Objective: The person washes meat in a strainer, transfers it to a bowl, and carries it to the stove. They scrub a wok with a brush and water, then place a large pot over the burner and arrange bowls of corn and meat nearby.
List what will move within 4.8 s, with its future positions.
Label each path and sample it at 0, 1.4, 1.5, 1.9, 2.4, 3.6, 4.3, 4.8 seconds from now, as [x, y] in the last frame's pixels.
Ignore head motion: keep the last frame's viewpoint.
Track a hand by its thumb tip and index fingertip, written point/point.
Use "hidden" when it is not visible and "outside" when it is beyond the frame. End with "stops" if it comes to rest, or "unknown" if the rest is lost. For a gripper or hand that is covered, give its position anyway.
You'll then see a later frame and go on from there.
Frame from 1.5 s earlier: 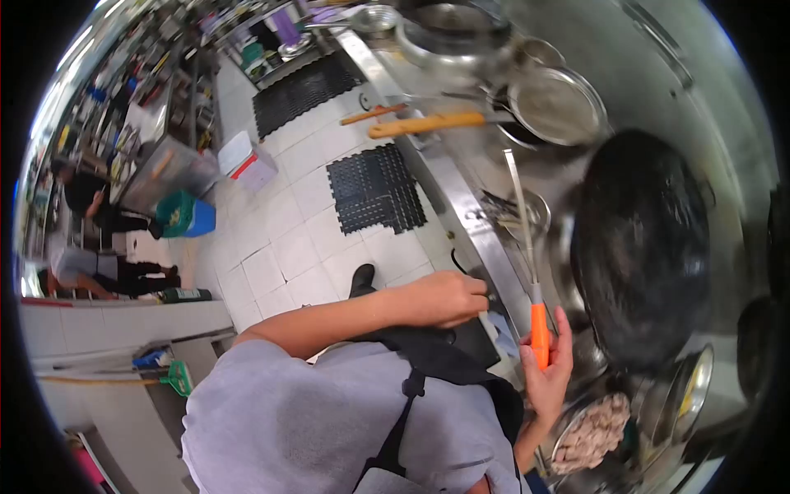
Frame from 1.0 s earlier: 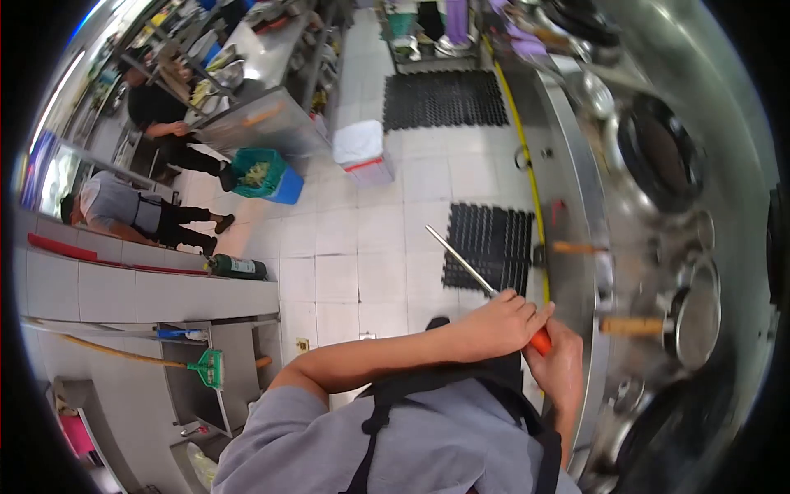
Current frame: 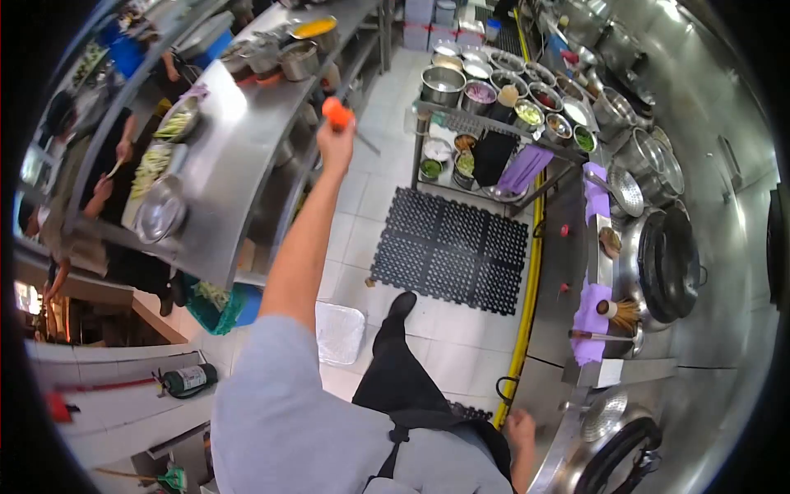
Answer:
orange-handled long lighter: [342, 120] [442, 90] hidden hidden hidden hidden hidden hidden
left hand: [354, 119]/[349, 117] [300, 401]/[300, 404] [313, 414]/[312, 410] [420, 429]/[420, 423] outside unknown
right hand: [508, 418]/[513, 416] [504, 441]/[502, 444] [489, 468]/[489, 459] outside outside outside outside outside

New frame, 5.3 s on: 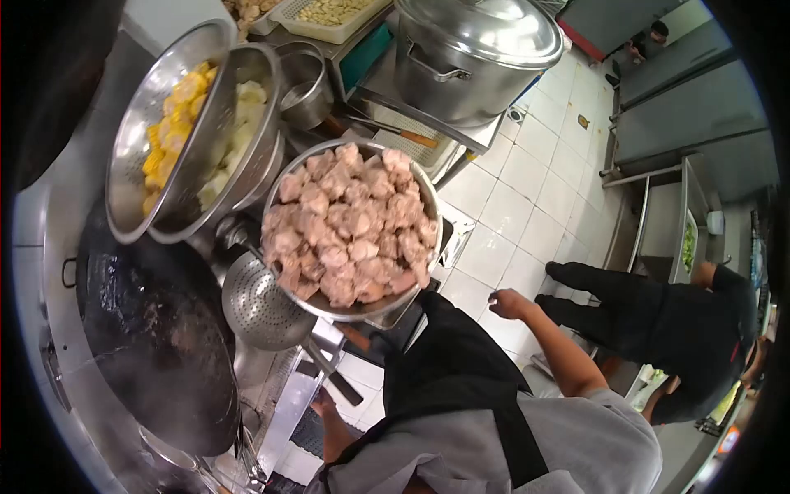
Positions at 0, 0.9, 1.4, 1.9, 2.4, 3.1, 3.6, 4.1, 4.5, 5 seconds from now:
large black wok: [156, 331] [156, 331] [156, 331] [156, 331] [156, 331] [148, 347] [146, 357] [151, 358] [140, 314] [132, 319]
bamboo wok brush: [336, 127] [342, 131] [349, 129] [351, 125] [370, 119] [195, 444] [176, 368] [163, 357] [168, 404] [178, 382]
left hand: [305, 388]/[309, 385] [349, 353]/[347, 346] [337, 350]/[335, 341] [371, 371]/[362, 367] [324, 440]/[325, 438] [236, 428]/[238, 436] [226, 451]/[230, 459] [219, 458]/[223, 466] [212, 427]/[216, 433] [230, 401]/[231, 405]
right hand: [491, 309]/[491, 303] [353, 147]/[347, 126] [348, 143]/[342, 122] [341, 140]/[335, 121] [404, 110]/[397, 99] [216, 443]/[187, 427] [185, 371]/[172, 350] [175, 372]/[163, 342] [186, 412]/[167, 389] [194, 390]/[177, 367]

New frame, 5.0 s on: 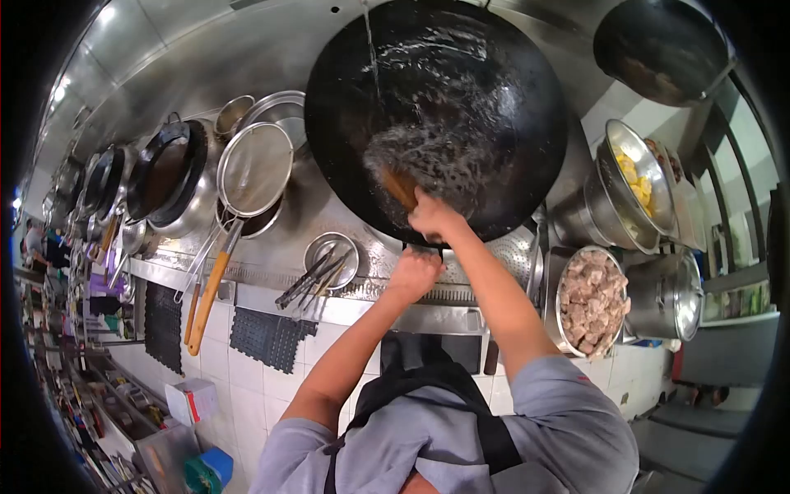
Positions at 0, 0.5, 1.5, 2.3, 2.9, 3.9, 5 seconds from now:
large black wok: [436, 122] [437, 150] [449, 145] [453, 142] [443, 146] [432, 157] [440, 150]
bamboo wok brush: [404, 191] [476, 191] [460, 199] [359, 119] [410, 186] [409, 85] [455, 191]
left hand: [443, 267]/[430, 267] [447, 289]/[431, 295] [410, 274]/[395, 277] [418, 274]/[402, 277] [451, 289]/[436, 295] stops
right hand: [415, 216]/[420, 188] [487, 216]/[490, 188] [476, 214]/[461, 188] [361, 146]/[376, 128] [424, 212]/[430, 187] [405, 105]/[421, 80] [455, 206]/[447, 187]

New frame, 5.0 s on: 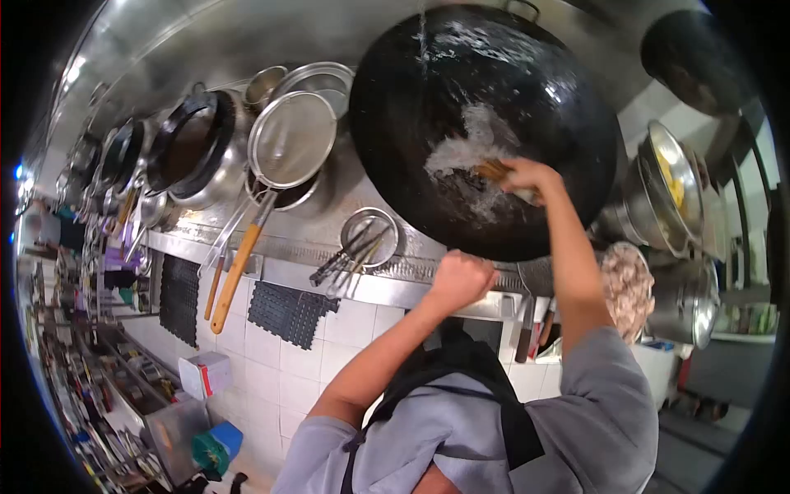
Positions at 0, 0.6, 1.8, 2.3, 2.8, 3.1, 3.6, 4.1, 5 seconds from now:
large black wok: [484, 132] [479, 151] [479, 151] [479, 151] [479, 151] [479, 151] [479, 151] [479, 151] [487, 138]
bamboo wok brush: [502, 174] [611, 150] [393, 120] [585, 205] [607, 236] [615, 251] [557, 229] [416, 146] [663, 307]
left hand: [497, 276]/[480, 277] [379, 170]/[389, 149] outside [482, 251]/[479, 243] [472, 305]/[477, 305] [473, 302]/[483, 301] [477, 305]/[484, 302] [438, 352]/[434, 353] [546, 243]/[518, 225]
right hand: [503, 190]/[493, 170] [625, 179]/[627, 151] [396, 137]/[412, 121] [595, 240]/[606, 213] [613, 274]/[621, 249] [620, 293]/[628, 269] [580, 286]/[586, 241] [441, 162]/[435, 135] [658, 348]/[666, 320]

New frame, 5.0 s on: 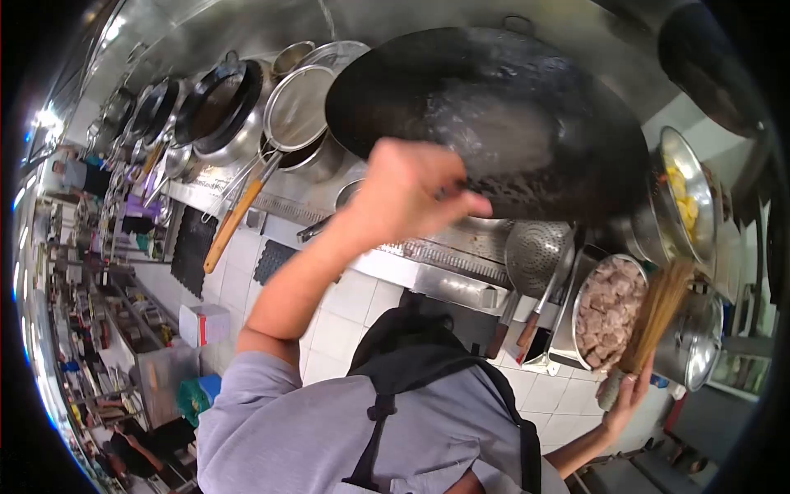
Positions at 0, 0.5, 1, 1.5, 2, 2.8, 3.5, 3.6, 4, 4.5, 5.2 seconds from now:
large black wok: [489, 123] [494, 74] [497, 36] [498, 7] [492, 13] [475, 19] [492, 18] [497, 12] [515, 3] [623, 2] hidden
smaller black wok: [713, 68] [713, 68] [713, 68] [713, 68] [713, 68] [722, 63] [727, 117] [735, 119] [754, 168] [769, 220] hidden
bamboo wok brush: [649, 327] [606, 299] [571, 278] [543, 263] [553, 252] stops

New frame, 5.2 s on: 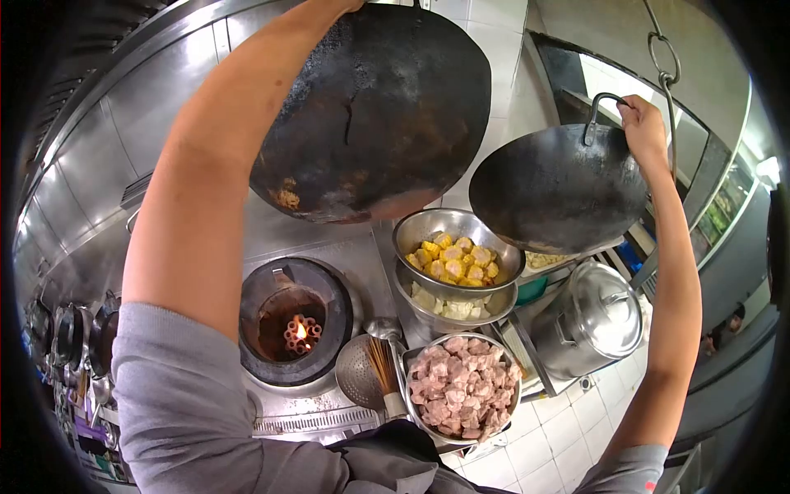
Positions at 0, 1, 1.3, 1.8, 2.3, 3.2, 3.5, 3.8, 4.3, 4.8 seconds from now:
large black wok: hidden [400, 113] [397, 109] [415, 106] [412, 100] [417, 99] [419, 105] [417, 108] [388, 119] [388, 119]
smaller black wok: hidden [561, 192] [551, 188] [539, 190] [536, 188] [525, 190] [519, 189] [514, 189] [512, 172] [510, 154]

